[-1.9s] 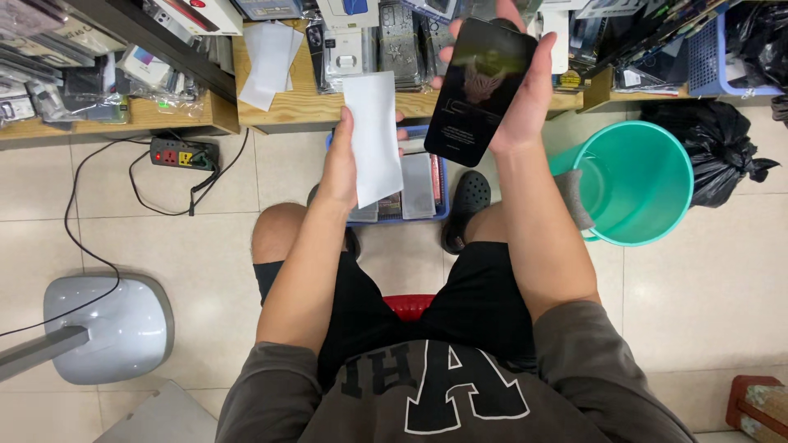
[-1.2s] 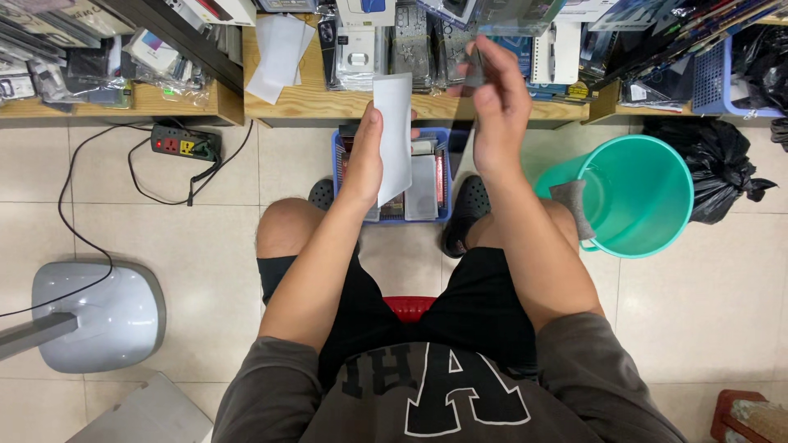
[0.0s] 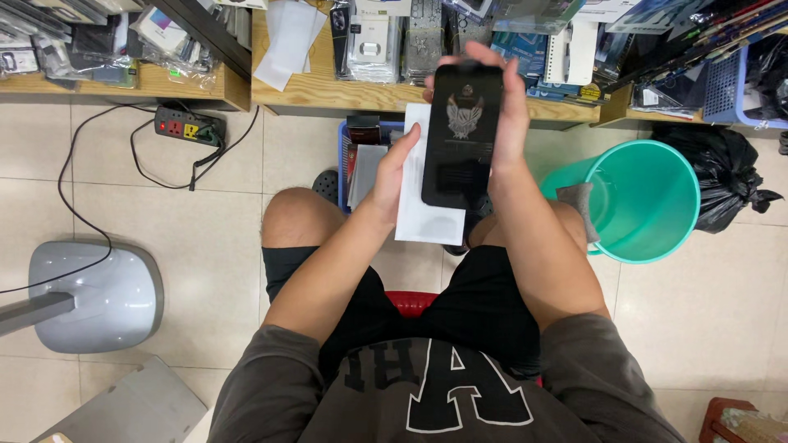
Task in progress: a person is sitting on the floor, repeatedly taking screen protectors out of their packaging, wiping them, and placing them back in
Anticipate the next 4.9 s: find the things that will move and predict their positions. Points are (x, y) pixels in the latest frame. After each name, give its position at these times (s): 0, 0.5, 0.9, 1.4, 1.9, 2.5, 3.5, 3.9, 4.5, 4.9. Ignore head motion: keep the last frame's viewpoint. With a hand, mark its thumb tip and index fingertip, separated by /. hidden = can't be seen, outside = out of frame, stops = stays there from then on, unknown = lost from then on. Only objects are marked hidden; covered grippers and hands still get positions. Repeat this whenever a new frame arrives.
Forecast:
black glass screen protector: (462, 135) (434, 145) (415, 136) (361, 105) (405, 127) (411, 136) (350, 98) (346, 96) (359, 98) (393, 125)
white paper protector sleeve: (419, 178) (399, 175) (378, 168) (338, 164) (374, 175) (383, 168) (337, 166) (338, 160) (341, 153) (375, 121)
left hand: (418, 127)/(454, 122) (400, 122)/(459, 125) (381, 118)/(431, 110) (318, 90)/(392, 83) (366, 106)/(428, 116) (385, 111)/(426, 97) (302, 80)/(383, 69) (300, 84)/(370, 62) (311, 85)/(388, 72) (379, 107)/(389, 59)
right hand: (511, 64)/(468, 49) (506, 105)/(460, 58) (451, 152)/(421, 94) (389, 213)/(359, 162) (437, 146)/(440, 74) (413, 173)/(396, 98) (381, 217)/(350, 162) (365, 212)/(350, 152) (393, 195)/(370, 133) (412, 147)/(428, 71)

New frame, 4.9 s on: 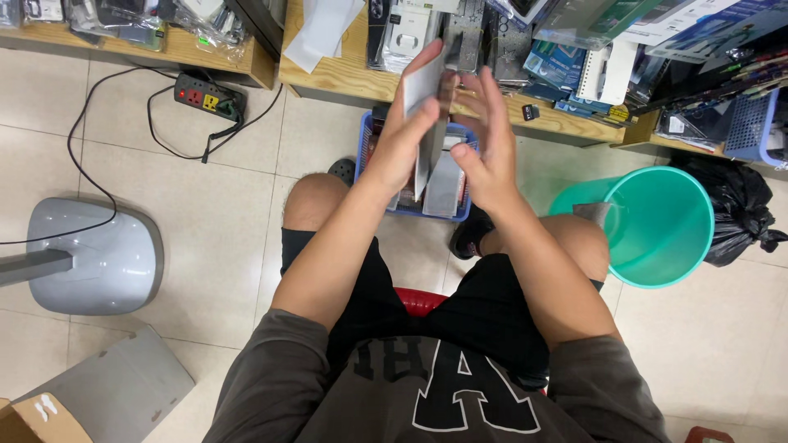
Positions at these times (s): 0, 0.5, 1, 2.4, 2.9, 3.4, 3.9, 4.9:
black glass screen protector: (440, 123) (524, 94) (548, 102) (516, 110) (523, 124) (516, 128) (515, 109) (514, 104)
left hand: (432, 104)/(443, 56) (409, 105)/(402, 36) (401, 104)/(402, 38) (408, 108)/(418, 63) (408, 113)/(419, 89) (409, 112)/(410, 74) (412, 105)/(421, 95) (421, 100)/(422, 89)
right hand: (458, 147)/(483, 73) (572, 103)/(496, 75) (609, 113)/(523, 80) (562, 101)/(488, 74) (582, 104)/(490, 99) (580, 123)/(474, 100) (572, 89)/(481, 76) (567, 89)/(474, 83)

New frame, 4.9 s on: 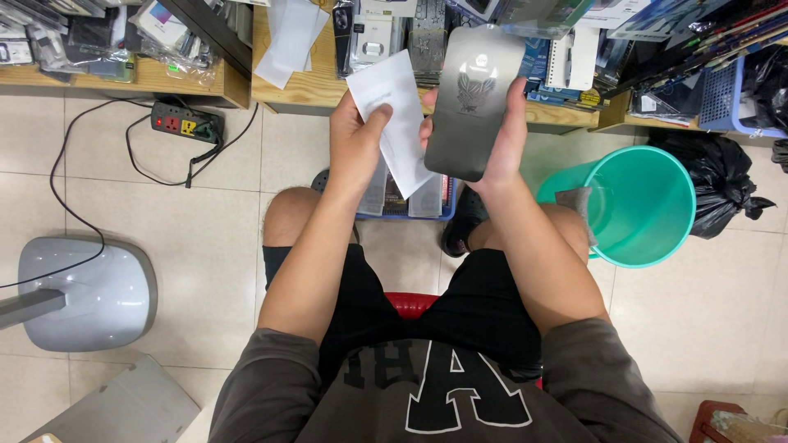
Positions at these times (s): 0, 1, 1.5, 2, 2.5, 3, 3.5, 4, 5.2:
black glass screen protector: (473, 103) (466, 75) (471, 82) (470, 86) (470, 85) (462, 85) (461, 85) hidden (394, 118)
white paper protector sleeve: (393, 123) (410, 116) (402, 140) (389, 107) (393, 114) (411, 132) (428, 138) (430, 104) (507, 107)
left hand: (385, 108)/(386, 97) (384, 102)/(394, 88) (391, 126)/(398, 114) (374, 99)/(377, 84) (383, 97)/(384, 82) (405, 112)/(390, 79) (421, 128)/(430, 124) (461, 149)/(443, 109) (362, 133)/(448, 116)
right hand: (521, 84)/(433, 87) (442, 103)/(489, 51) (442, 100)/(499, 55) (438, 106)/(494, 60) (444, 103)/(488, 63) (421, 104)/(497, 60) (436, 107)/(477, 70) (437, 109)/(451, 84) (535, 65)/(539, 66)

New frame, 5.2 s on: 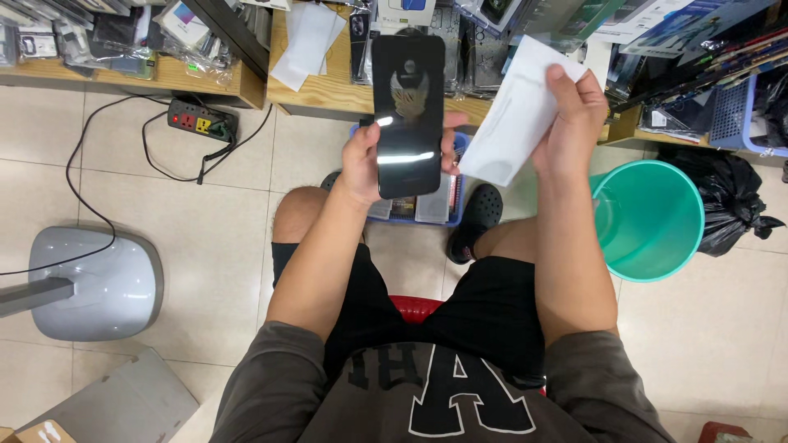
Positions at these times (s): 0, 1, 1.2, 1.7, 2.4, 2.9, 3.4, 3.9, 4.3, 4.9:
black glass screen protector: (409, 116) (431, 118) (436, 120) (425, 111) (447, 129) (450, 130) (443, 132) (448, 140) (443, 143) (436, 135)
white paper protector sleeve: (520, 111) (465, 133) (450, 143) (445, 135) (440, 149) (443, 147) (441, 158) (465, 147) (468, 142) (466, 151)
left hand: (378, 129)/(461, 117) (409, 122)/(453, 120) (412, 125)/(452, 130) (404, 118)/(444, 119) (425, 148)/(448, 141) (428, 149)/(448, 139) (423, 141)/(450, 142) (427, 146)/(444, 160) (426, 144)/(450, 158) (414, 130)/(458, 144)
right hand: (549, 71)/(552, 72) (478, 98)/(492, 79) (475, 102)/(484, 100) (476, 101)/(469, 113) (466, 134)/(469, 122) (472, 138)/(460, 128) (474, 121)/(466, 128) (500, 91)/(502, 95) (488, 97)/(501, 91) (500, 101)/(504, 68)

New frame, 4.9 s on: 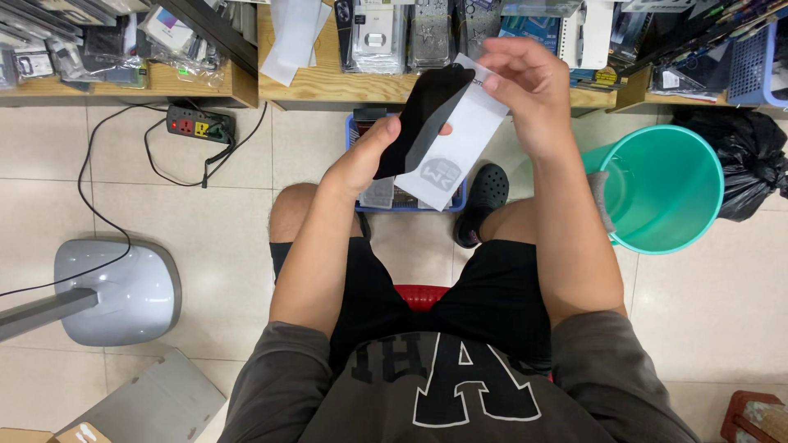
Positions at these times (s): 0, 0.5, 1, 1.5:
black glass screen protector: (421, 122) (447, 164) (601, 55) (486, 117)
white paper protector sleeve: (456, 135) (488, 214) (437, 129) (413, 122)
left hand: (396, 119)/(446, 129) (412, 137)/(468, 140) (437, 131)/(424, 124) (411, 102)/(412, 104)
right hand: (486, 79)/(488, 44) (531, 171)/(449, 88) (689, 34)/outside (533, 70)/(467, 40)

